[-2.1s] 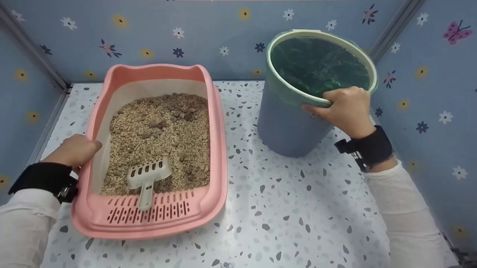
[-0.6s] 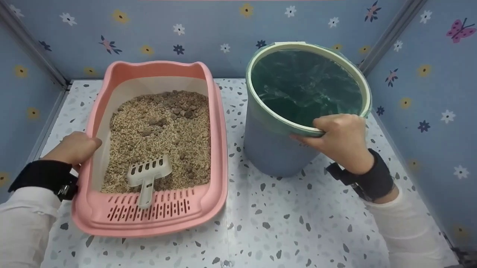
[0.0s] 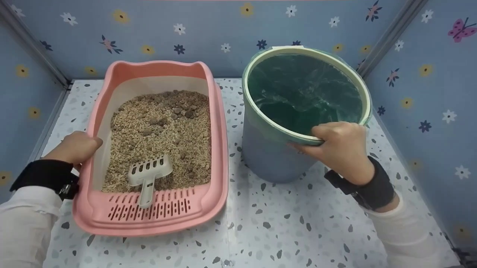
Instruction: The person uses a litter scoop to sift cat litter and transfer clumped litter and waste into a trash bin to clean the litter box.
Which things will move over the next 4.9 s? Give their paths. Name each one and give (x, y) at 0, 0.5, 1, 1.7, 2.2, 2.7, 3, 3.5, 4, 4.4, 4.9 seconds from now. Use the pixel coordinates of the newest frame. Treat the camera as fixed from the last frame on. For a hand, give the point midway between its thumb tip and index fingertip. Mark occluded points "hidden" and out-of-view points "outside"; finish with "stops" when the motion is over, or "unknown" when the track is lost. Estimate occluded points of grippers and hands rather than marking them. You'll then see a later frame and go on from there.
pale slotted litter scoop: (149, 176) (149, 176) (149, 176) (156, 167) (153, 165) (162, 165) (165, 160) (176, 124) (205, 113) (238, 132) (273, 164)
left hand: (93, 143) (98, 140) (123, 152) (152, 191) (149, 190) (151, 191) (150, 184) (157, 155) (174, 155) (194, 169) (217, 195)
right hand: (303, 143) (302, 143) (302, 143) (302, 143) (302, 143) (302, 144) (302, 143) (302, 143) (292, 135) (297, 122) (295, 136)

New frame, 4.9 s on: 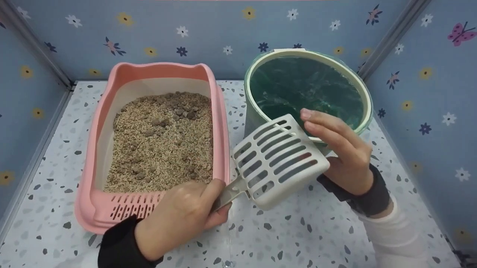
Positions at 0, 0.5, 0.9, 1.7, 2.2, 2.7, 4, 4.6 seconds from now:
pale slotted litter scoop: (274, 165) (290, 194) (290, 197) (287, 156) (276, 160) (269, 169) (186, 128) (142, 128)
left hand: (220, 195) (230, 213) (230, 216) (220, 172) (216, 154) (204, 158) (132, 148) (90, 148)
right hand: (297, 136) (300, 176) (301, 184) (303, 143) (287, 145) (281, 153) (372, 68) (347, 72)

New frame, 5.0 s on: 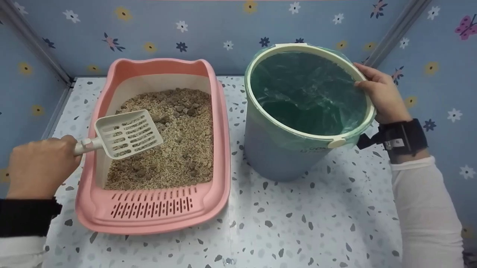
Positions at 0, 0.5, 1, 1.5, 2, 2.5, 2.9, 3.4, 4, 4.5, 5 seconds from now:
pale slotted litter scoop: (124, 136) (118, 143) (119, 150) (118, 160) (125, 159) (137, 157) (153, 158) (172, 156) (177, 159) (177, 158) (182, 155)
left hand: (63, 148) (56, 136) (81, 126) (87, 130) (94, 136) (101, 139) (118, 145) (140, 143) (149, 151) stops

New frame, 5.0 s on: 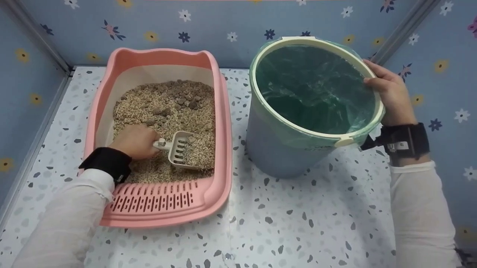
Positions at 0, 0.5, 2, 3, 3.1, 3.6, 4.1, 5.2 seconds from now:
pale slotted litter scoop: (183, 149) (183, 134) (173, 101) (162, 109) (163, 108) (163, 113) (161, 115) (167, 104)
left hand: (146, 144) (144, 136) (142, 119) (117, 119) (117, 119) (121, 127) (122, 133) (121, 119)

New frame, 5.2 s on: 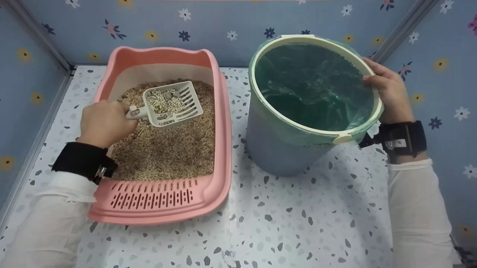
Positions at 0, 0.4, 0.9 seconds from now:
left hand: (123, 119) (116, 113) (111, 111)

